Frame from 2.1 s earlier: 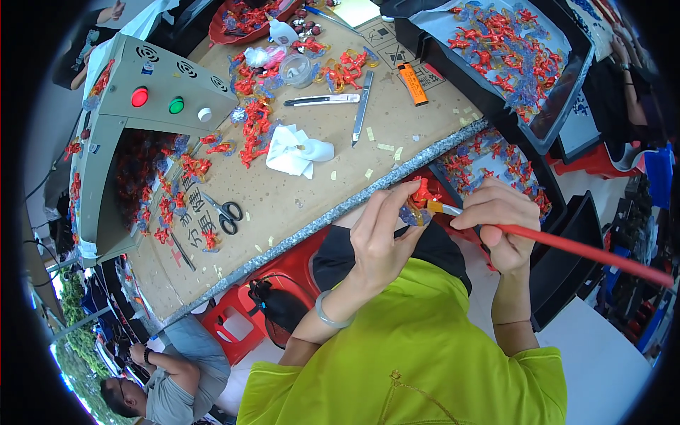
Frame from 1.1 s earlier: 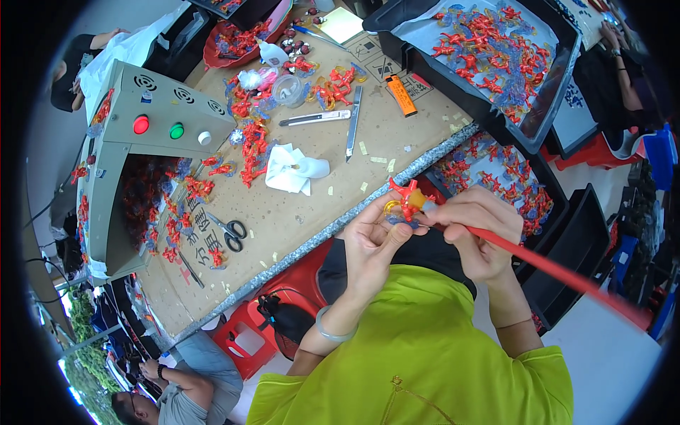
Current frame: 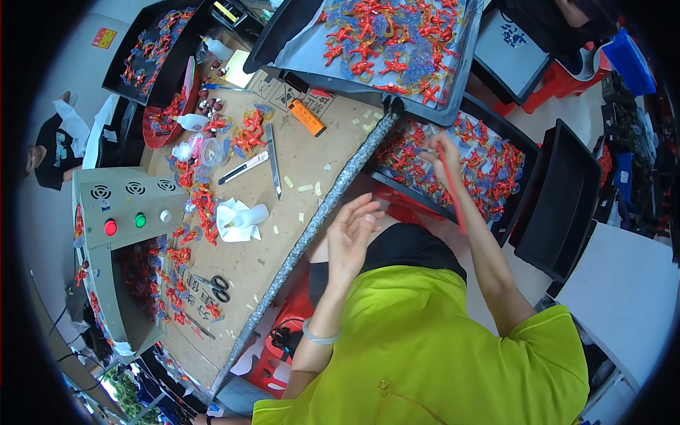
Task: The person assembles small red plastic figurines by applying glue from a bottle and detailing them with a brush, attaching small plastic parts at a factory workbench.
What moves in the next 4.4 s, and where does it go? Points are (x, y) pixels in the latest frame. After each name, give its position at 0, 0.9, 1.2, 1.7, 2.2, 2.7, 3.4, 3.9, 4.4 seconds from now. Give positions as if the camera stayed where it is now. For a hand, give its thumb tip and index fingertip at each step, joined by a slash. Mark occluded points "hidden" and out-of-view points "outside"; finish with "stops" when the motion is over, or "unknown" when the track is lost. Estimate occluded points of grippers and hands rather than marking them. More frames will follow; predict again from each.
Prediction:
long red-handled paintbrush: (450, 186) (469, 206) (462, 202) (430, 236) (429, 239) (416, 230) (510, 208) (447, 197) (423, 190)
left hand: (373, 214)/(368, 194) (361, 248)/(368, 216) (345, 246)/(361, 214) (321, 227)/(362, 223) (333, 231)/(366, 226) (333, 232)/(359, 224) (125, 266)/(130, 256) (234, 272)/(233, 251) (330, 242)/(341, 229)
right hand: (423, 155)/(433, 151) (385, 238)/(382, 240) (376, 215)/(369, 214) (367, 221)/(368, 213) (369, 223)/(370, 219) (364, 220)/(367, 216) (453, 174)/(447, 170) (430, 165)/(440, 156) (410, 164)/(413, 156)

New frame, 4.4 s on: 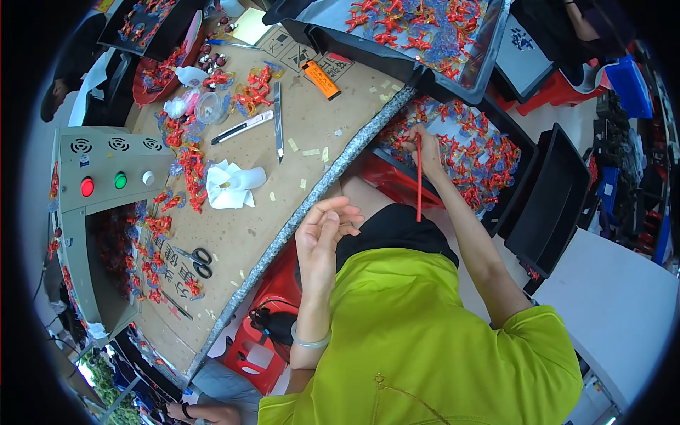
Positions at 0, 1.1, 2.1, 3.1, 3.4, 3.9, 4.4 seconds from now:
long red-handled paintbrush: (420, 173) (494, 199) (485, 187) (480, 159) (435, 189) (433, 225) (437, 220)
red figurine with blue and amber base: (404, 139) (364, 204) (353, 198) (346, 197) (356, 213) (343, 204) (343, 208)
left hand: (334, 212)/(346, 199) (366, 225)/(360, 189) (371, 219)/(347, 182) (326, 210)/(349, 186) (327, 213)/(367, 208) (310, 200)/(326, 185) (310, 198)/(334, 193)
right hand: (409, 146)/(414, 138) (402, 221)/(387, 202) (372, 198)/(367, 190) (409, 171)/(395, 175) (369, 189)/(378, 178) (365, 192)/(387, 189) (367, 191)/(392, 187)

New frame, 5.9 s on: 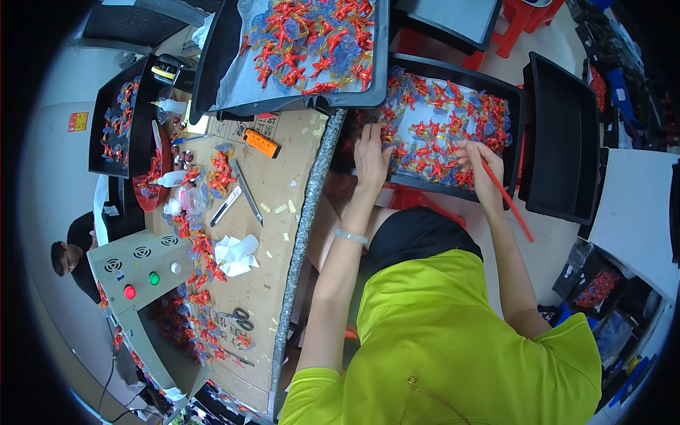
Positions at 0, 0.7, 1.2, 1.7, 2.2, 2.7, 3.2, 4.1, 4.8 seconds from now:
long red-handled paintbrush: (499, 188) (423, 210) (339, 222) (320, 217) (350, 233) (356, 225) (353, 220) (452, 177) (471, 197)
red figurine with blue and amber base: hidden (350, 235) (307, 250) (297, 254) (307, 262) (313, 266) (309, 262) hidden hidden
left hand: (388, 150)/(382, 127) (367, 252)/(332, 209) (306, 265)/(306, 234) (285, 271)/(302, 242) (307, 263)/(301, 257) (311, 267)/(301, 259) (308, 265)/(296, 258) (202, 311)/(197, 303) (398, 232)/(380, 198)
right hand: (467, 147)/(461, 145) (369, 215)/(387, 203) (316, 246)/(309, 224) (296, 243)/(295, 248) (297, 249)/(309, 234) (298, 248)/(321, 227) (295, 245)/(317, 223) (426, 150)/(426, 141) (424, 191)/(444, 180)

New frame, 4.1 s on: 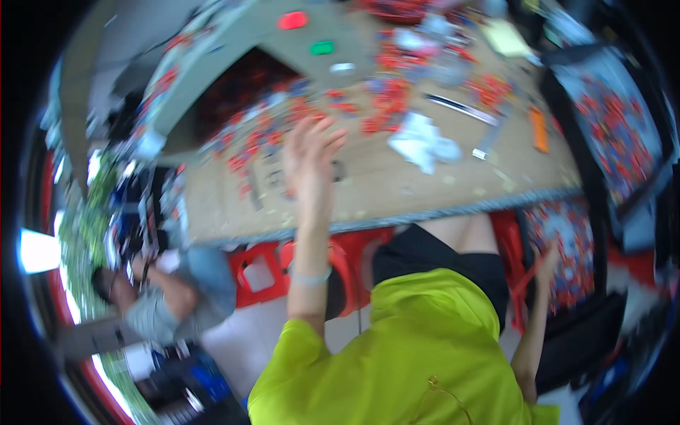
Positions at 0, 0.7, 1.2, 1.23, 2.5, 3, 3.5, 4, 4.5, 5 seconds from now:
long red-handled paintbrush: (528, 274) (561, 308) (603, 297) (598, 301) (562, 291) (563, 280) (603, 278) (566, 282) (565, 279) (584, 316)
red figurine with blue and amber base: hidden (551, 263) (526, 236) (525, 235) (525, 232) (520, 228) (509, 227) (516, 233) (515, 234) (511, 229)
left hand: (318, 133)/(311, 118) (527, 280)/(535, 249) (525, 252)/(533, 233) (524, 252)/(532, 233) (512, 253)/(526, 219) (511, 250)/(513, 225) (505, 250)/(506, 218) (508, 250)/(510, 227) (508, 253)/(510, 230) (506, 251)/(504, 229)
right hand: (538, 242)/(543, 238) (549, 275)/(564, 284) (588, 282)/(575, 258) (578, 278)/(570, 256) (546, 239)/(553, 231) (555, 234)/(557, 228) (553, 247)/(550, 243) (545, 237)/(552, 228) (541, 237)/(546, 228) (533, 259)/(538, 254)

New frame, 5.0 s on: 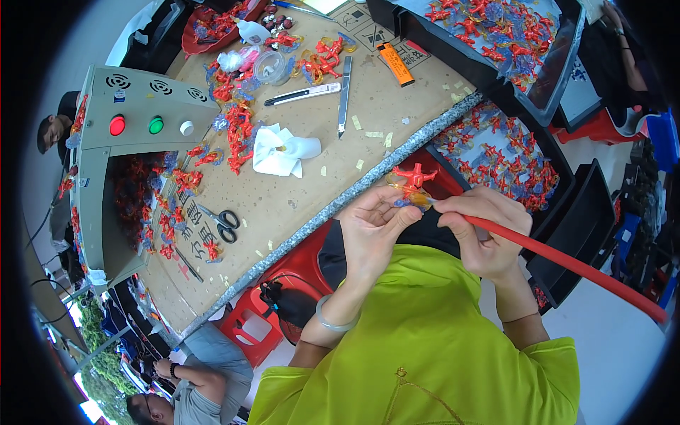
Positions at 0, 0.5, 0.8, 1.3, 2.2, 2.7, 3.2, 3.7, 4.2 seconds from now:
long red-handled paintbrush: (542, 250) (508, 236) (552, 176) (547, 205) (498, 210) (593, 142) (550, 249) (571, 235) (568, 235)
red figurine with blue and amber base: hidden hidden hidden hidden hidden hidden hidden (486, 165) (447, 186)
left hand: (418, 213)/(406, 191) (415, 208)/(411, 191) (399, 197)/(419, 196) (408, 202)/(419, 196) (420, 209)/(390, 187) (442, 187)/(434, 155) (465, 137)/(468, 122) (484, 185)/(476, 167) (448, 210)/(431, 198)
right hand: (444, 213)/(446, 205) (434, 195)/(435, 189) (469, 184)/(468, 181) (442, 187)/(444, 187) (434, 190)/(458, 179) (605, 65)/(614, 69) (552, 203)/(552, 204) (559, 198)/(551, 183) (479, 212)/(479, 205)

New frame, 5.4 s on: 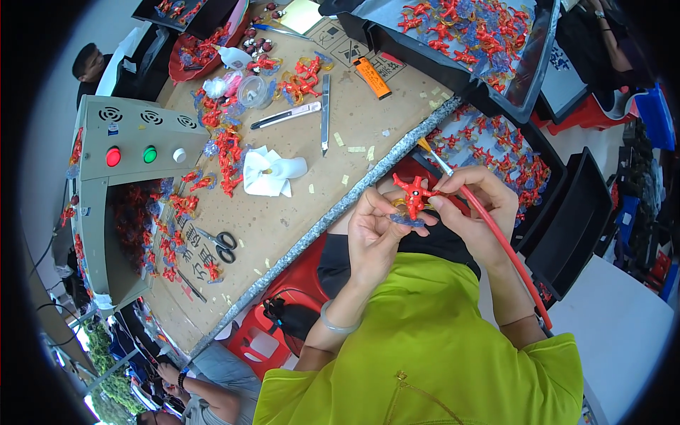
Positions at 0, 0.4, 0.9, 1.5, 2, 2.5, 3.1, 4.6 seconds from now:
long red-handled paintbrush: (494, 228) (484, 208) (512, 225) (520, 202) (530, 222) (512, 206) (491, 220) (475, 223)
red figurine with blue and amber base: (412, 201) (416, 211) (398, 197) (397, 199) (397, 200) (401, 204) (406, 207) (402, 222)
left hand: (409, 219)/(391, 210) (391, 221)/(416, 184) (418, 222)/(387, 175) (415, 221)/(389, 183) (417, 222)/(378, 173) (417, 228)/(377, 178) (420, 232)/(384, 181) (407, 223)/(418, 197)
right hand: (437, 200)/(446, 187) (436, 196)/(444, 184) (448, 205)/(441, 190) (435, 197)/(434, 193) (443, 177)/(439, 175) (459, 173)/(450, 167) (429, 198)/(440, 191) (403, 193)/(408, 184)

